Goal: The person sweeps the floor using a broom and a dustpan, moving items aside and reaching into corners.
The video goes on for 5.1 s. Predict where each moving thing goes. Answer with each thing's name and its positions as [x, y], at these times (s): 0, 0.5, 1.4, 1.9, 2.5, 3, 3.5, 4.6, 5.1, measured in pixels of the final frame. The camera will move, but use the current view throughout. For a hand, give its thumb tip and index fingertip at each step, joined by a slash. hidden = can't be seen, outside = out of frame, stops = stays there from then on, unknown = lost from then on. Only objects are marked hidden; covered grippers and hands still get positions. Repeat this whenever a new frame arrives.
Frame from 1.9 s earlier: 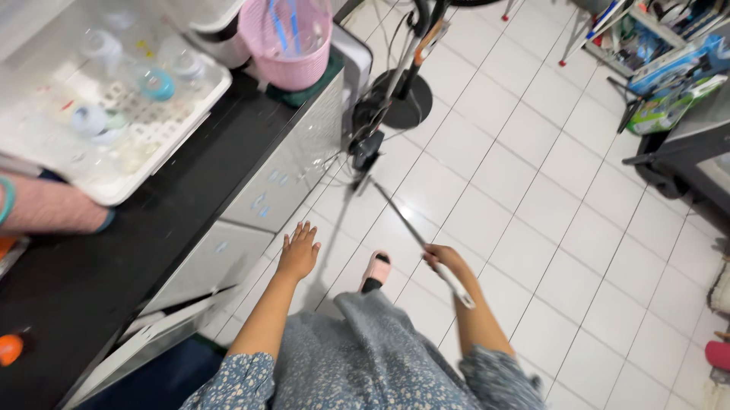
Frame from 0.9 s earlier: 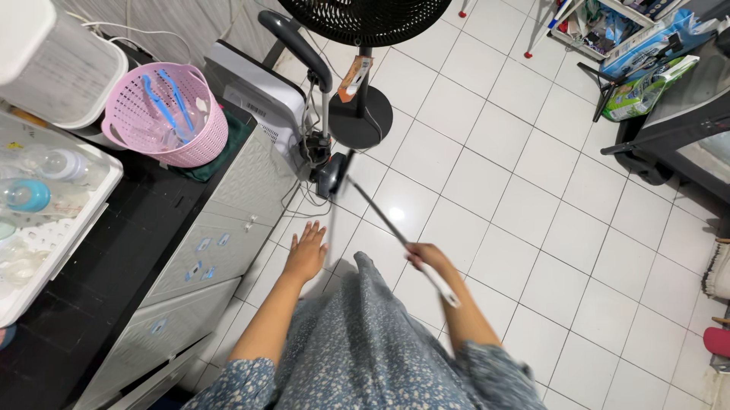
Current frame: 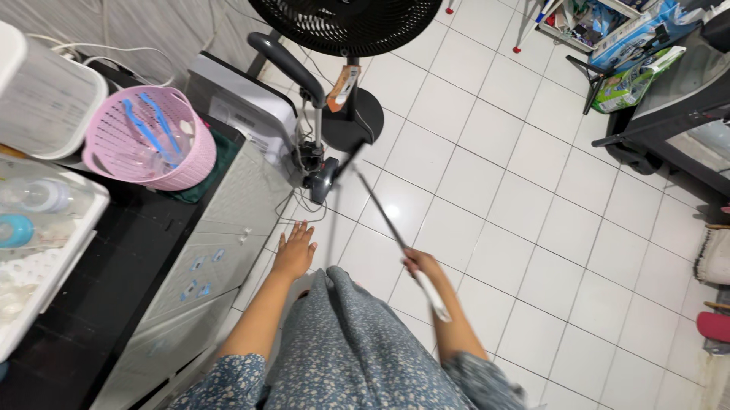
white broom with metal pole and black bristles: [390, 225] [475, 264] [472, 223] [377, 210] [419, 198] [407, 222] [393, 210] [382, 222] [418, 223]
dark gray stick vacuum cleaner: [311, 146] [311, 146] [311, 146] [311, 146] [305, 138] [298, 151] [286, 167] [277, 189] [283, 192]
left hand: [315, 244]/[312, 228] [326, 227]/[322, 211] [325, 190]/[325, 176] [336, 174]/[336, 161] [327, 128]/[307, 96] [310, 137]/[303, 124] [295, 141]/[286, 132] [278, 166]/[263, 153] [282, 198]/[234, 205]
right hand: [407, 250]/[406, 259] [472, 287]/[469, 292] [457, 246]/[456, 252] [386, 233]/[386, 232] [424, 223]/[422, 225] [414, 240]/[410, 245] [404, 228]/[398, 230] [391, 238]/[388, 246] [420, 251]/[418, 251]

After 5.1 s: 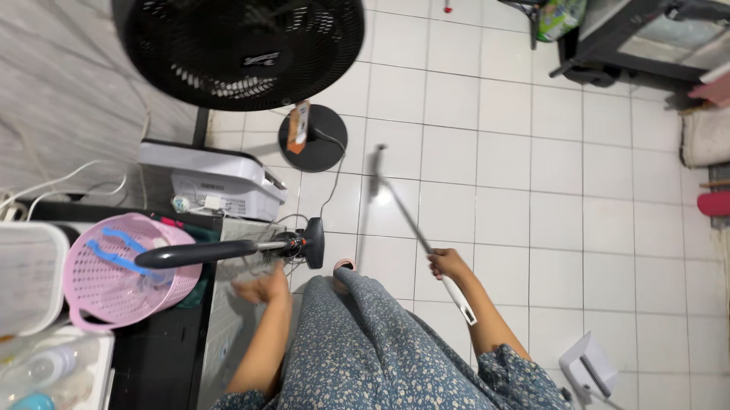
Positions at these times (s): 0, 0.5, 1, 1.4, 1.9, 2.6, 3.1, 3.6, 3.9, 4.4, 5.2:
white broom with metal pole and black bristles: [416, 230] [467, 274] [465, 370] [513, 344] outside [511, 409] outside outside outside outside outside
left hand: [279, 259]/[236, 283] [341, 238]/[332, 231] [408, 254]/[403, 248] [449, 281]/[444, 272] [496, 308]/[489, 299] [520, 318]/[512, 310] [545, 318]/[536, 311] [562, 346]/[552, 334] [587, 386]/[576, 369] outside/[601, 409] [692, 407]/[678, 393]
right hand: [429, 256]/[426, 255] [462, 292]/[462, 293] outside [498, 379]/[492, 381] outside outside outside outside outside outside outside

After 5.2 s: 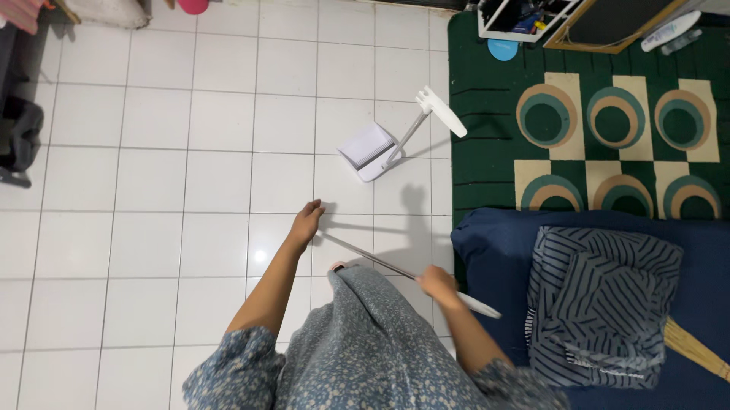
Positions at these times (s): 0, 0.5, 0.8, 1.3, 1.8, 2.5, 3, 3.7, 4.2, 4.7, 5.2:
white broom with metal pole and black bristles: [390, 266] [506, 247] [530, 227] [541, 194] [476, 169] [480, 163] [426, 202] [494, 153] [418, 192] [459, 157] [469, 147]
white long-handled dustpan: [372, 153] [372, 153] [387, 128] [413, 127] [371, 176] [299, 275] [312, 266] [295, 275] [302, 265] [302, 267] [295, 270]
left hand: [322, 208]/[320, 200] [428, 116]/[398, 102] [438, 102]/[407, 94] [392, 114]/[377, 113] [330, 200]/[324, 192] [276, 305]/[261, 299] [273, 366]/[258, 351] [264, 392]/[265, 363] [263, 378]/[231, 344] [269, 375]/[220, 375] [260, 329]/[217, 328]
right hand: [417, 279]/[428, 279] [526, 270]/[534, 273] [552, 251]/[560, 254] [565, 204]/[565, 203] [488, 174]/[490, 176] [503, 165]/[509, 162] [444, 211]/[442, 213] [513, 154]/[522, 151] [435, 199]/[435, 199] [491, 159]/[495, 161] [476, 153]/[478, 154]

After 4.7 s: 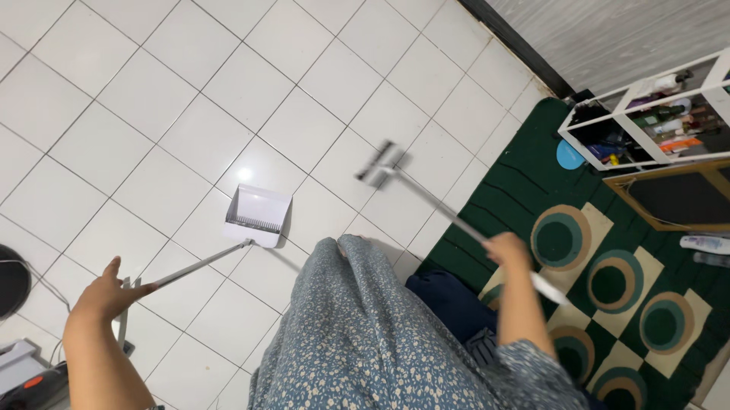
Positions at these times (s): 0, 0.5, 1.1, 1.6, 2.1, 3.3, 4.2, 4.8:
white broom with metal pole and black bristles: [459, 222] [473, 219] [445, 230] [469, 220] [449, 177] [511, 151] [514, 186] [422, 132]
left hand: [155, 292]/[113, 261] [175, 247]/[137, 220] [327, 195]/[323, 163] [339, 169]/[337, 142] [371, 120]/[371, 98] [332, 88]/[326, 72] [378, 99]/[373, 88] [374, 86]/[372, 75]
right hand: [483, 244]/[486, 248] [476, 229]/[476, 230] [465, 255]/[469, 255] [475, 228]/[472, 232] [472, 266]/[475, 256] [493, 165]/[492, 166] [502, 202]/[503, 207] [429, 166]/[426, 166]

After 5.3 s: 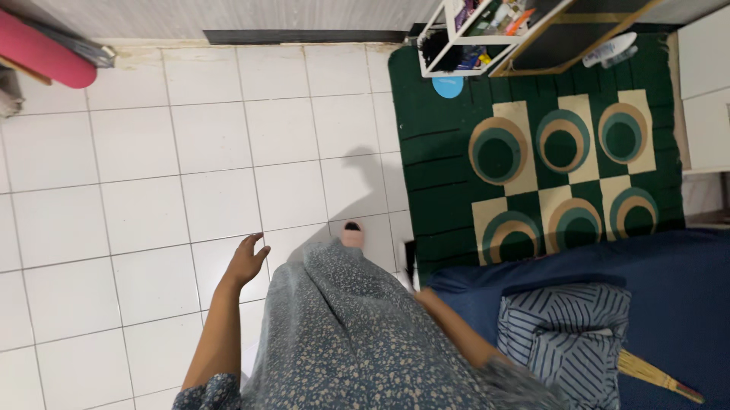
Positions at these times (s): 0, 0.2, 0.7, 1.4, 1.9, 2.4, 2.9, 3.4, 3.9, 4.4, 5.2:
white broom with metal pole and black bristles: [415, 280] [404, 239] [405, 186] [392, 141] [327, 143] [407, 101] [316, 143] [410, 65] [336, 102] [363, 61] outside
left hand: [268, 246]/[261, 233] [269, 242]/[262, 229] [261, 227]/[252, 214] [259, 190]/[251, 182] [266, 171]/[255, 162] [287, 133]/[273, 118] [272, 135]/[257, 119] [252, 138]/[239, 124] [230, 145]/[219, 135] [235, 115]/[226, 106] [266, 59]/[256, 55]
right hand: [407, 291]/[408, 291] [394, 259]/[394, 262] [394, 201]/[395, 202] [388, 159]/[385, 163] [348, 152]/[351, 158] [405, 124]/[415, 124] [338, 154]/[339, 157] [442, 98]/[448, 96] [352, 109]/[354, 111] [392, 66]/[396, 71] outside/[434, 1]

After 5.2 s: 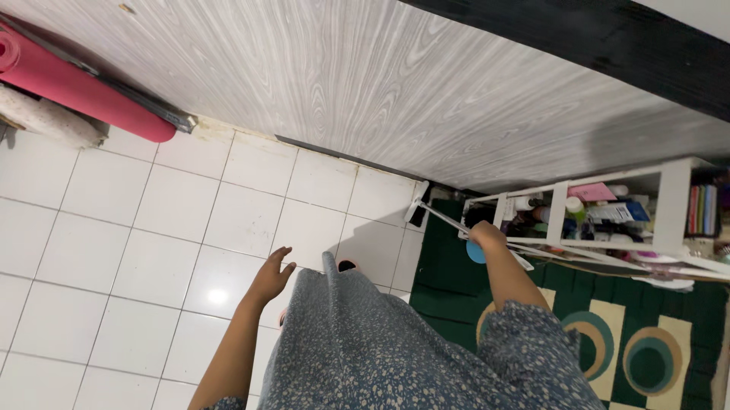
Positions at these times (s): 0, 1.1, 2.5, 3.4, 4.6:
white broom with metal pole and black bristles: [462, 229] [478, 226] [337, 192] [284, 228] [232, 185]
left hand: [294, 262]/[289, 247] [314, 258]/[309, 246] [227, 354]/[220, 347] outside [159, 389]/[160, 383]
right hand: [476, 241]/[477, 240] [494, 239]/[495, 240] [356, 195]/[359, 191] [295, 221]/[313, 218] [247, 178]/[257, 172]

